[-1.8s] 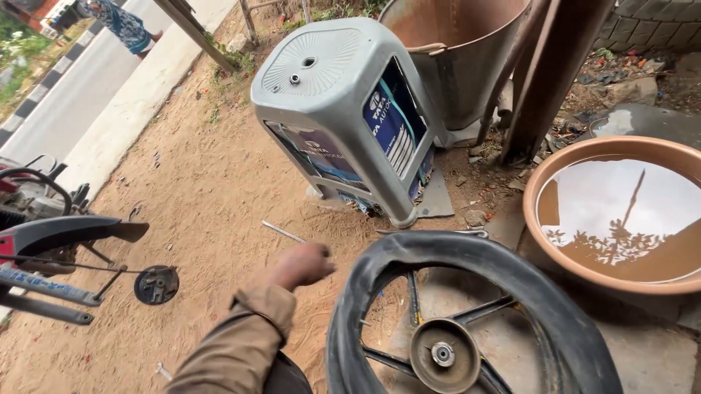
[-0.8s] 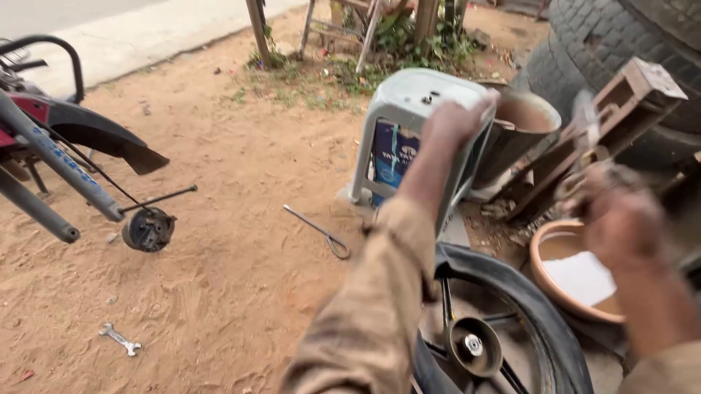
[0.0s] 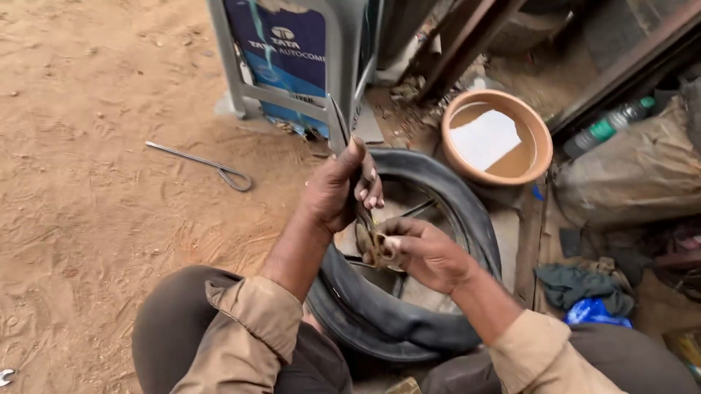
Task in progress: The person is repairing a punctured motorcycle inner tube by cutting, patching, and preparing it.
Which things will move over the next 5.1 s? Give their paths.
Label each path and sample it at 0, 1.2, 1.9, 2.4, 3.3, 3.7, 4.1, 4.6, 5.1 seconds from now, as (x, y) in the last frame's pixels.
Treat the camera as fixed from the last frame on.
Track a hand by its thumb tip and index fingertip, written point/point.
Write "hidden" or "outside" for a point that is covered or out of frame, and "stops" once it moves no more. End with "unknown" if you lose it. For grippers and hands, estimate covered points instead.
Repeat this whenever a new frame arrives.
black rubber inner tube: (444, 186) (364, 248) (449, 24) (398, 69) (311, 154) (381, 199) (390, 204) (407, 203) (362, 167)
large metal scissors: (357, 186) (442, 169) outside (566, 176) (461, 180) (463, 200) (466, 180) (474, 181) (458, 200)
left hand: (355, 141)/(368, 177) (365, 209)/(356, 182) (396, 181)/(376, 166) (372, 78)/(387, 49) (358, 160)/(364, 165) (392, 208)/(397, 215) (382, 201)/(387, 205) (406, 214)/(403, 224) (363, 175)/(359, 166)
right hand: (400, 232)/(381, 229) (411, 193)/(405, 202) (616, 185)/(594, 73) (522, 213)/(493, 148) (434, 212)/(430, 208) (428, 214)/(447, 209) (434, 223)/(448, 216) (436, 220)/(448, 215) (430, 230)/(433, 233)

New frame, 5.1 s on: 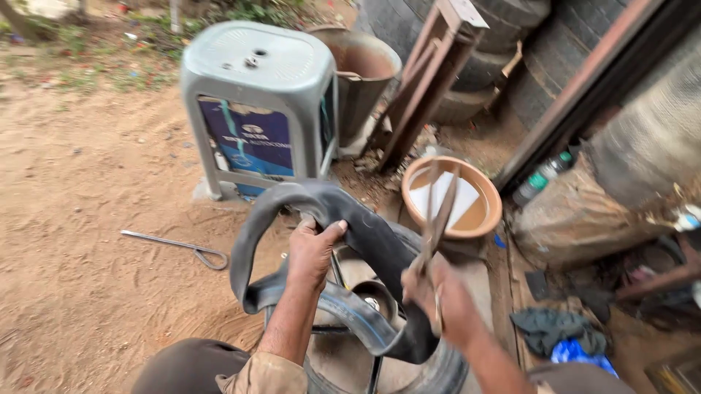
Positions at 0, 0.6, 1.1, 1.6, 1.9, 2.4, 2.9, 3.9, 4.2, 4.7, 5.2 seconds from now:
black rubber inner tube: (345, 217) (334, 204) (348, 206) (340, 214) (338, 228) (344, 245) (334, 276) (348, 282) (348, 286) (342, 282) (343, 284)
large metal scissors: (432, 241) (356, 285) (374, 270) (370, 281) (357, 292) (351, 291) (332, 304) (326, 304) (327, 298) (326, 297) (321, 294)
left hand: (346, 224)/(343, 216) (348, 220)/(340, 205) (364, 225)/(357, 210) (347, 236)/(346, 226) (341, 250)/(338, 235) (335, 263)/(333, 238) (306, 272)/(308, 254) (317, 264)/(306, 270) (315, 272)/(319, 284) (310, 269)/(310, 281) (304, 254)/(310, 267)
right hand: (410, 270)/(413, 272) (346, 308)/(347, 332) (372, 288)/(369, 312) (359, 308)/(363, 325) (346, 323)/(356, 335) (351, 319)/(360, 337) (334, 342)/(349, 354) (319, 337)/(320, 357) (324, 323)/(326, 350) (331, 322)/(340, 342) (315, 329)/(321, 349)

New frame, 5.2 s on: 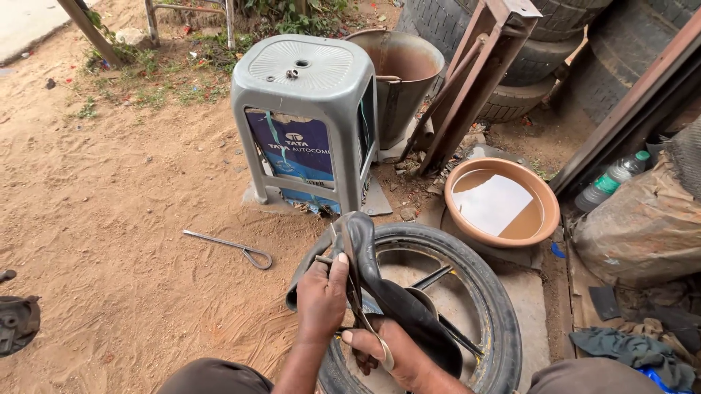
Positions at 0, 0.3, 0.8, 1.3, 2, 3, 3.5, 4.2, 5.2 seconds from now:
black rubber inner tube: (378, 287) (381, 290) (380, 280) (379, 284) (379, 282) (371, 318) (371, 318) (355, 258) (403, 246)
large metal scissors: (356, 295) (357, 290) (345, 283) (349, 285) (340, 280) (396, 257) (400, 232) hidden hidden
tube valve stem with rubber base: (325, 260) (327, 267) (309, 254) (311, 256) (313, 260) (341, 261) (372, 268) hidden hidden
left hand: (340, 256)/(345, 268) (344, 268)/(347, 289) (329, 257)/(325, 275) (327, 258)/(337, 267) (307, 247)/(322, 245) (326, 258)/(340, 261) (365, 264)/(374, 267) (356, 248)/(380, 270) (435, 245)/(435, 242)
right hand: (350, 331)/(356, 350) (359, 321)/(355, 337) (343, 330)/(350, 335) (341, 322)/(344, 337) (342, 326)/(350, 327) (372, 300)/(374, 288) (386, 276)/(385, 269) (446, 215)/(433, 226) (387, 271)/(388, 277)

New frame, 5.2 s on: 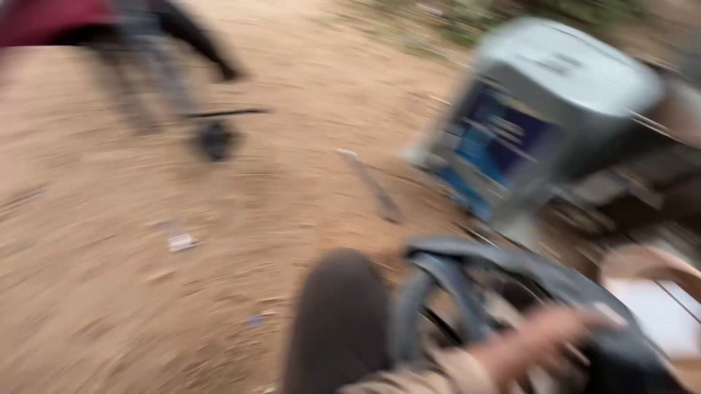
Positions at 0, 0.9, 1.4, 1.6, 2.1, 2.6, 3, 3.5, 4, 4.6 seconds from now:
black rubber inner tube: (548, 285) (597, 260) (649, 235) (415, 299) (425, 367) (428, 389) (413, 387) (443, 388) (439, 389) outside
large metal scissors: hidden outside outside outside (620, 279) outside outside outside (543, 334) (455, 338)
right hand: (492, 298)/(489, 305) outside outside outside (597, 289)/(594, 302) outside outside outside (520, 347)/(510, 360) (474, 348)/(439, 368)

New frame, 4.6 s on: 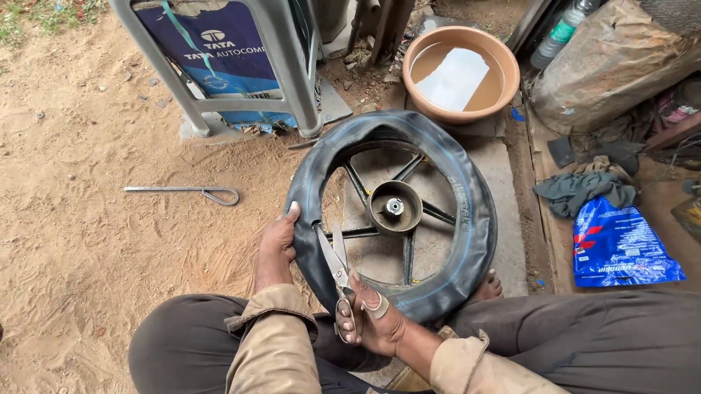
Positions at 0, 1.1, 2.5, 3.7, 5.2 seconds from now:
black rubber inner tube: (411, 298) (337, 195) (352, 199) (352, 154) (308, 200)
large metal scissors: (342, 279) (354, 256) (371, 239) (407, 198) (354, 267)
left hand: (296, 203)/(307, 210) (332, 214)/(339, 220) (349, 223)/(356, 230) (329, 108)/(329, 82) (321, 226)/(324, 229)
right hand: (359, 271)/(351, 313) (350, 257)/(357, 277) (375, 238)/(370, 264) (428, 257)/(429, 267) (354, 270)/(363, 291)

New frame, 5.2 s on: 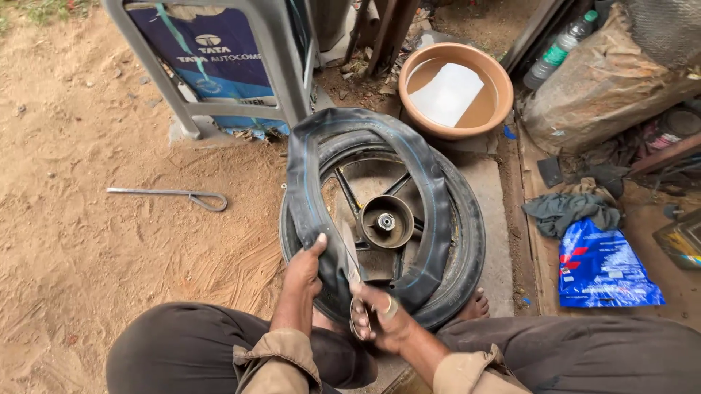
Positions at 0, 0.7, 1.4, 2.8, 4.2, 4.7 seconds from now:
black rubber inner tube: (309, 208) (305, 204) (313, 212) (306, 209) (314, 220) (322, 224)
left hand: (322, 235)/(324, 237) (323, 231)/(330, 233) (330, 244)/(335, 248) (307, 229)/(311, 242) (332, 258)/(333, 262) (354, 268)/(359, 274)
right hand: (356, 282)/(364, 304) (356, 281)/(368, 299) (360, 274)/(367, 298) (342, 307)/(354, 324) (349, 280)/(362, 296) (355, 269)/(362, 284)

